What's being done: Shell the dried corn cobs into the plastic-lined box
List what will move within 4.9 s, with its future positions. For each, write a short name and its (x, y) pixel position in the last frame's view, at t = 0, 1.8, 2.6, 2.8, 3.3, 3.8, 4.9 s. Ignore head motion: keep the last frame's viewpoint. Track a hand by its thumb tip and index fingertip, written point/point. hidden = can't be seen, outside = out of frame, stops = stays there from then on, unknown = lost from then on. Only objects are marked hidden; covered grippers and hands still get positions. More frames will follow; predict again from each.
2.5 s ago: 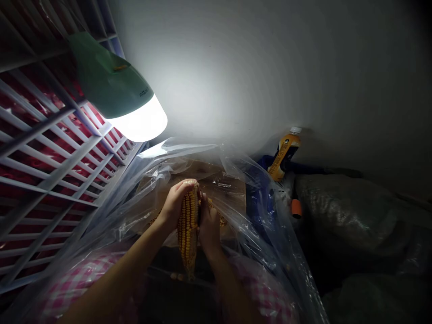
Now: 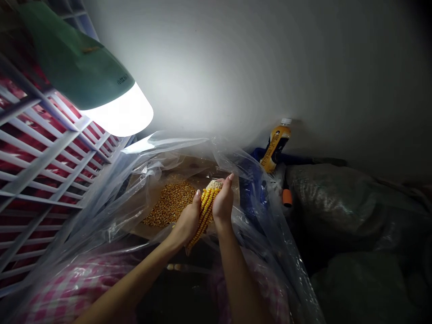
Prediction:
dried yellow corn cob: (204, 212) (195, 214) (202, 213) (203, 210) (207, 219) hidden (175, 196)
left hand: (200, 192)/(212, 211) (193, 187)/(208, 207) (204, 191)/(206, 219) (204, 189)/(206, 216) (211, 198)/(217, 211) unknown
right hand: (233, 175)/(213, 184) (210, 182)/(198, 186) (231, 176)/(216, 185) (231, 176)/(213, 179) (230, 180)/(217, 185) unknown

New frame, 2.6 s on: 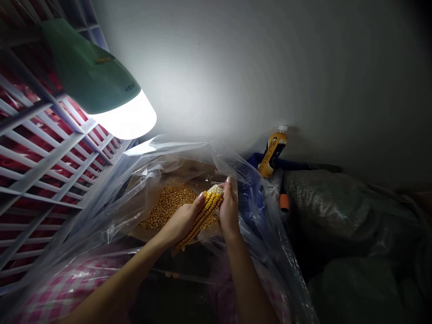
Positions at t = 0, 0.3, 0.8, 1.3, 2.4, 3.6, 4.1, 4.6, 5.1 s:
dried yellow corn cob: (201, 216) (201, 212) (205, 222) hidden (175, 198) (176, 211) (178, 211) (177, 212) (177, 217)
left hand: (204, 194)/(205, 222) (203, 192)/(204, 219) (210, 201)/(216, 214) unknown

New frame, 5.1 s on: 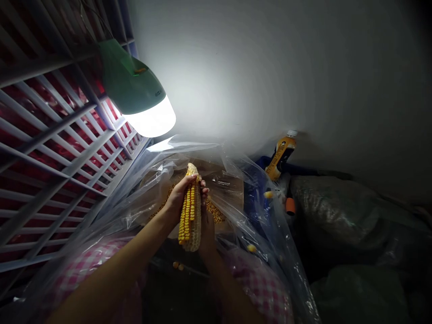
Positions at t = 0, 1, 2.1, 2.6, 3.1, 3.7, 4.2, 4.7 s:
dried yellow corn cob: (190, 209) (187, 200) (189, 204) (197, 211) (203, 212) (192, 205) stops
screwdriver with orange and black handle: (290, 200) (290, 200) (254, 252) (214, 311) (212, 296) (213, 279) (211, 267) (206, 258)
left hand: (197, 176)/(203, 183) (187, 173)/(192, 176) (187, 179)/(196, 182) (199, 191)/(209, 197) (200, 195)/(211, 209) (189, 192)/(199, 202) (186, 189)/(200, 201) (183, 187)/(198, 196)
right hand: (204, 198)/(186, 207) (233, 188)/(221, 188) unknown

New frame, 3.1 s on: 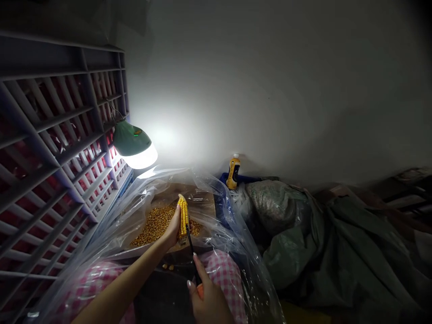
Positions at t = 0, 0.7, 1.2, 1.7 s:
dried yellow corn cob: (184, 219) (175, 217) stops
screwdriver with orange and black handle: (196, 268) (195, 256) (193, 252) (189, 247)
left hand: (180, 207)/(189, 215) (171, 207)/(180, 214) (169, 206)/(180, 214) (166, 205)/(178, 211)
right hand: (191, 283)/(195, 255) (191, 270)/(190, 241) (190, 268)/(188, 239) (190, 262)/(185, 235)

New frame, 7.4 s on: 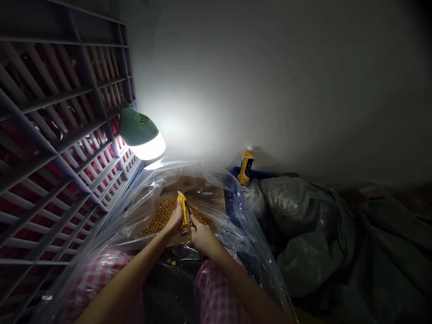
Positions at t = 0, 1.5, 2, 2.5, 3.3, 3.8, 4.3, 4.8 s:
dried yellow corn cob: (184, 212) hidden (188, 203) (187, 205) (189, 206) (186, 201) (188, 203) (189, 204)
screwdriver with orange and black handle: (192, 225) (203, 225) (200, 221) (205, 217) (203, 223) (201, 265) (198, 267) (196, 268)
right hand: (191, 227)/(191, 215) (200, 219)/(199, 209) (198, 221)/(197, 208) (205, 211)/(205, 220) (199, 225)/(202, 211) (196, 279)/(200, 258) (193, 279)/(197, 257) (192, 268)/(194, 254)

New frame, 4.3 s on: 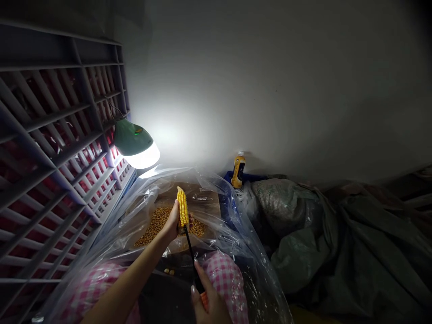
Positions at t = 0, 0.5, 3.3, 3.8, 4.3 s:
screwdriver with orange and black handle: (196, 273) (194, 274) (189, 258) stops
right hand: (191, 285)/(194, 263) (190, 274)/(191, 261) (187, 264)/(187, 244) (188, 259)/(192, 243) (186, 260)/(190, 242)

